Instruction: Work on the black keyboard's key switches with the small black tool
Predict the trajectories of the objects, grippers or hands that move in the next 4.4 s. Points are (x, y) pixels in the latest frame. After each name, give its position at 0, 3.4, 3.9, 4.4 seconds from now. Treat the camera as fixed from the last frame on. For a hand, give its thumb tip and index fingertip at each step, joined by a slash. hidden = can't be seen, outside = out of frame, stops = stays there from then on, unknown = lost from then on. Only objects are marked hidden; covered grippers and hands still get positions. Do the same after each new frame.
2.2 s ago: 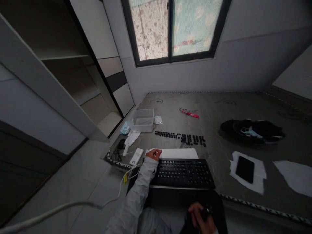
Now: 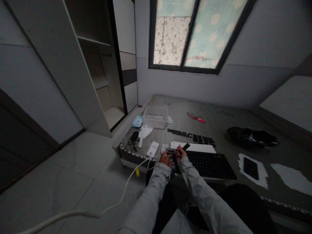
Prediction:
small black tool: (184, 149) (213, 178) (211, 180) hidden
left hand: (171, 160)/(172, 156) (154, 152)/(151, 147) unknown
right hand: (181, 143)/(178, 149) (203, 170)/(202, 177) (205, 173)/(204, 182) unknown

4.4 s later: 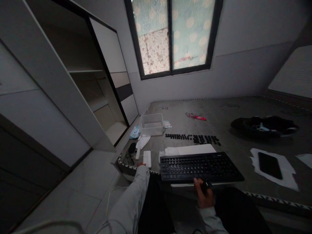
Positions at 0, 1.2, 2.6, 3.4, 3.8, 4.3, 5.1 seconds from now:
small black tool: hidden (177, 154) (169, 152) (170, 155) (167, 158) (167, 161) (167, 164)
left hand: (146, 162)/(144, 163) (170, 172)/(167, 164) (168, 171)/(165, 163) (164, 169)/(165, 165) (164, 167)/(165, 165) (164, 167)/(165, 164) (163, 167)/(162, 165)

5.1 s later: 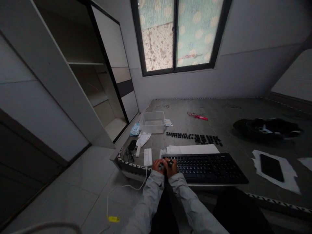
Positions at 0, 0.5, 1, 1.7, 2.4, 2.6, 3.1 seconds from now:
small black tool: (170, 163) (173, 161) (179, 159) (193, 174) stops
black keycap: hidden hidden hidden (157, 161) (179, 170) (180, 175) (183, 175)
left hand: (164, 165)/(164, 163) (164, 165)/(165, 162) (163, 163)/(162, 160) (157, 161)/(157, 158) (180, 171)/(178, 164) (181, 176)/(183, 170) (186, 177)/(185, 172)
right hand: (162, 160)/(166, 167) (167, 156)/(169, 163) (173, 154)/(175, 162) (188, 171)/(190, 178) (181, 172)/(179, 173) (182, 174)/(181, 175) (185, 174)/(184, 175)

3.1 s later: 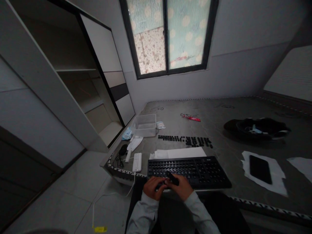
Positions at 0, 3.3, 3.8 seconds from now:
small black tool: (172, 179) (190, 171) (186, 169)
left hand: (165, 185)/(166, 179) (145, 163)/(146, 162) (149, 176)/(149, 169)
right hand: (165, 181)/(165, 182) (191, 172)/(191, 170) (179, 165)/(181, 171)

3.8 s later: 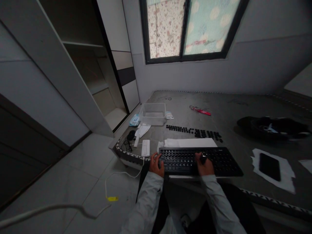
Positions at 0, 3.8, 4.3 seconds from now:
small black tool: (203, 159) (162, 165) (202, 178)
right hand: (196, 154)/(195, 159) (157, 160)/(159, 166) (197, 173)/(197, 173)

